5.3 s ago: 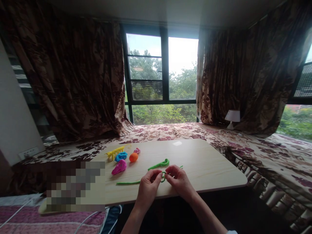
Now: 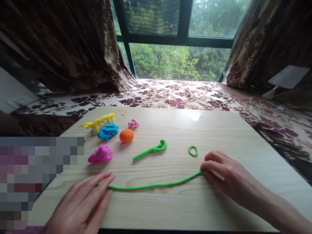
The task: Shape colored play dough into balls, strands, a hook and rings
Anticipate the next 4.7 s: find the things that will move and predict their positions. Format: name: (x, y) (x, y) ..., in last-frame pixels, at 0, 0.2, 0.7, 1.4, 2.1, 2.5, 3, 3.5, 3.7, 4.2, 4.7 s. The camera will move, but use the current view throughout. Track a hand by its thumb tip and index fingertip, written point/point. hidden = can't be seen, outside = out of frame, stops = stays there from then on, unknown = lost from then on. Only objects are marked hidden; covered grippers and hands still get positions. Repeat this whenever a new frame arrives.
long green dough strand: (154, 186) (155, 188) (179, 217) (173, 215) (171, 214) (171, 214) (180, 205) (174, 207) (172, 200) (166, 206) (164, 220)
left hand: (108, 198)/(113, 180) (116, 197)/(120, 184) (140, 230)/(136, 187) outside/(168, 196) outside/(142, 196) (149, 233)/(144, 189) outside/(179, 195) (163, 231)/(163, 192) (122, 213)/(125, 187) (115, 200)/(121, 182) outside/(212, 205)
right hand: (207, 172)/(202, 174) (216, 180)/(209, 182) (256, 220)/(238, 194) outside/(212, 210) outside/(197, 222) outside/(193, 209) outside/(196, 200) outside/(214, 208) (249, 225)/(235, 207) (248, 213)/(232, 204) outside/(220, 212)

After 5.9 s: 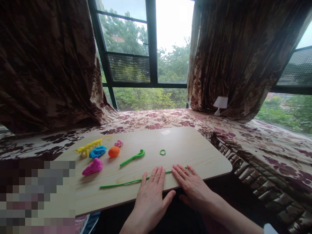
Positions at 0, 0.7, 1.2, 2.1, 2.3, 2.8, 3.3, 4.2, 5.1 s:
long green dough strand: (141, 181) (144, 178) (147, 181) (134, 188) (131, 193) outside stops
thin green dough link: hidden hidden hidden hidden (177, 163) (170, 170) (162, 178) (158, 184) (156, 188)
left hand: (173, 195)/(168, 172) (139, 196)/(133, 174) (150, 181)/(152, 170) (166, 173)/(168, 175) (165, 170)/(168, 172) (168, 181)/(164, 172) (155, 181)/(153, 174) (151, 182)/(152, 175) (153, 186)/(156, 181)
right hand: (183, 198)/(172, 172) (176, 207)/(170, 169) (178, 172)/(173, 167) (170, 168)/(170, 172) (175, 152)/(172, 155) (178, 161)/(174, 159) (173, 171)/(169, 168) (164, 182)/(160, 182) (161, 188)/(157, 186)

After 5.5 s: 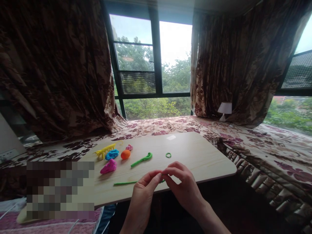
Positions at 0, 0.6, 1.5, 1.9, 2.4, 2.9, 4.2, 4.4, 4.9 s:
thin green dough link: (162, 180) (164, 182) (164, 180) (162, 177) (163, 178) (164, 177) (182, 159) (177, 158) (169, 165)
left hand: (160, 175)/(163, 172) (161, 176)/(164, 174) (164, 175)/(165, 174) (159, 175)/(162, 173) (161, 176)/(164, 173) (163, 175)/(164, 175) (170, 150)/(169, 152) (168, 154)/(165, 153) (166, 158)/(164, 158)
right hand: (166, 177)/(162, 175) (169, 175)/(166, 179) (168, 176)/(166, 177) (167, 176)/(164, 172) (167, 175)/(164, 175) (168, 178)/(164, 174) (183, 152)/(179, 152) (181, 152)/(178, 150) (177, 167)/(169, 164)

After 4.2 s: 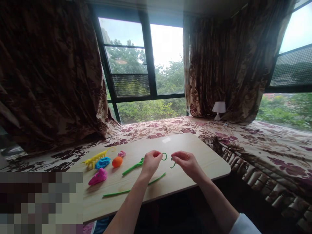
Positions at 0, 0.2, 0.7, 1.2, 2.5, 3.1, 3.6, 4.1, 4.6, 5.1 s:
small green dough ring: (164, 157) (160, 163) (158, 167) (158, 167) (159, 175) (159, 176) (160, 178) (160, 179) (159, 185) (158, 184)
thin green dough link: (174, 164) (168, 164) (158, 173) (155, 172) (161, 172) (160, 173) (161, 175) (160, 176) (162, 181) (162, 177)
left hand: (163, 154)/(162, 156) (160, 160)/(157, 159) (157, 165)/(155, 164) (156, 164)/(155, 163) (158, 173)/(160, 167) (159, 173)/(158, 171) (160, 175)/(160, 174) (160, 175)/(159, 173) (161, 175)/(161, 173) (160, 176)/(162, 177)
right hand: (174, 157)/(171, 157) (172, 158)/(169, 155) (167, 174)/(158, 171) (164, 178)/(154, 177) (166, 172)/(164, 171) (164, 174)/(162, 174) (165, 174)/(163, 174) (164, 173)/(161, 174) (165, 176)/(164, 179) (167, 171)/(163, 172)

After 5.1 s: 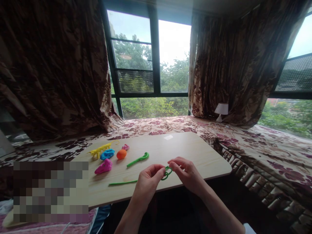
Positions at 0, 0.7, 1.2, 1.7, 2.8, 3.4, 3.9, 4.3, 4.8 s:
long green dough strand: (136, 181) (136, 181) (136, 181) (136, 181) (136, 181) (136, 181) (144, 179) (127, 183) (125, 183)
small green dough ring: (165, 175) (165, 174) (166, 174) (165, 174) (166, 177) (164, 156) stops
thin green dough link: (168, 170) (168, 171) (168, 169) (166, 169) (165, 170) (167, 157) stops
left hand: (167, 168)/(168, 169) (167, 169)/(168, 170) (166, 169)/(167, 170) (165, 167)/(168, 165) (161, 168)/(163, 167) (149, 166)/(149, 162) (151, 176)/(154, 174) (154, 173)/(157, 174) (152, 173)/(155, 174)
right hand: (173, 164)/(168, 166) (172, 163)/(170, 173) (172, 163)/(170, 173) (170, 166)/(167, 168) (170, 168)/(167, 172) (167, 153)/(166, 154) (161, 172)/(159, 172) (159, 174)/(156, 171) (155, 171)/(156, 174)

